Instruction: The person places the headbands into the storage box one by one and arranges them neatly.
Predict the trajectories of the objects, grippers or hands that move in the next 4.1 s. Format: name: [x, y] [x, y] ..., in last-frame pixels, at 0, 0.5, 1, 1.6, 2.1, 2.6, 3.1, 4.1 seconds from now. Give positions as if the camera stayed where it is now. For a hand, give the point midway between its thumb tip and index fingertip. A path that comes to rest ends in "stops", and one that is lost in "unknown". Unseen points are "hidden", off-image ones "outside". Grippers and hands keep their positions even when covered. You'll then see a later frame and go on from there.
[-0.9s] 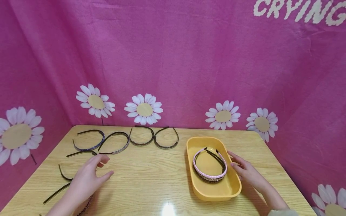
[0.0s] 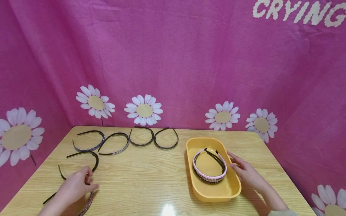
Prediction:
purple rhinestone headband: [90, 198] [90, 199] [89, 199] [88, 184] [88, 173] [96, 167] [106, 158] [129, 141]
left hand: [101, 179] [100, 182] [100, 183] [99, 176] [95, 169] [102, 163] [111, 157] [132, 141]

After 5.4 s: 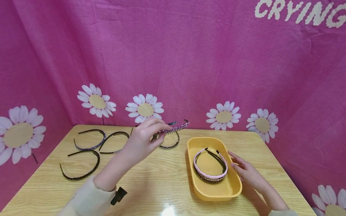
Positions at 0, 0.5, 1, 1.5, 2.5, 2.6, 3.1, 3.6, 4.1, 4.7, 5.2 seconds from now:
purple rhinestone headband: [170, 131] [188, 134] [199, 141] [207, 150] [213, 168] [214, 169] [215, 175] [215, 176] [214, 175] [210, 174] [210, 174]
left hand: [170, 131] [189, 134] [203, 140] [212, 149] [218, 167] [218, 168] [219, 171] [219, 172] [218, 169] [210, 159] [192, 148]

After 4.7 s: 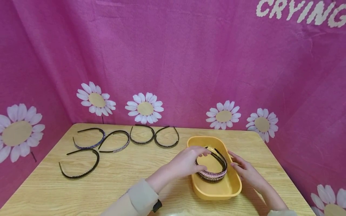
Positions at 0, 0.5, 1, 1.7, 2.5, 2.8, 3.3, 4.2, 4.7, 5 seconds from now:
dark rhinestone headband: [167, 147] [167, 147] [167, 147] [167, 147] [170, 146] [170, 145] [170, 147] [172, 145] [174, 144] [175, 144]
left hand: [209, 158] [192, 148] [175, 140] [171, 140] [168, 145] [168, 146] [168, 146] [169, 144] stops

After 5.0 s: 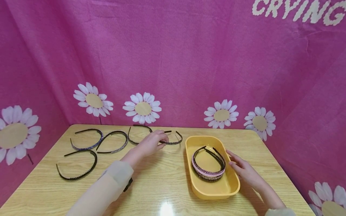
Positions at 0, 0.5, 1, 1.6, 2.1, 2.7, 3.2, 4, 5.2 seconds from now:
dark rhinestone headband: [171, 143] [173, 142] [176, 141] [185, 145] [194, 151] [205, 163] [210, 167] [211, 171] [211, 171]
left hand: [170, 142] [172, 141] [175, 140] [185, 144] [192, 151] [202, 161] [208, 164] [211, 167] [210, 168]

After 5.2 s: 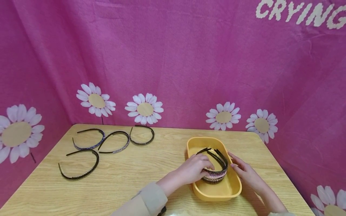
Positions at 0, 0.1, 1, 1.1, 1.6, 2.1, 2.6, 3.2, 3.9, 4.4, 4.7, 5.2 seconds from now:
left hand: [212, 170] [211, 169] [202, 157] [201, 157] [187, 151] [165, 144] [135, 141] [109, 149] [103, 162] [102, 164] [101, 164] [99, 163]

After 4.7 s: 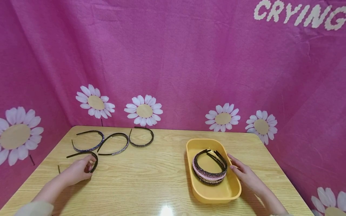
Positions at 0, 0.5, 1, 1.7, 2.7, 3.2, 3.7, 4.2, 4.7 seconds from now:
black beaded headband: [94, 169] [91, 166] [87, 162] [89, 156] [106, 147] [119, 141] [136, 138] [149, 139] [168, 145]
left hand: [100, 166] [98, 164] [93, 162] [91, 156] [110, 146] [120, 140] [133, 136] [150, 137] [166, 142]

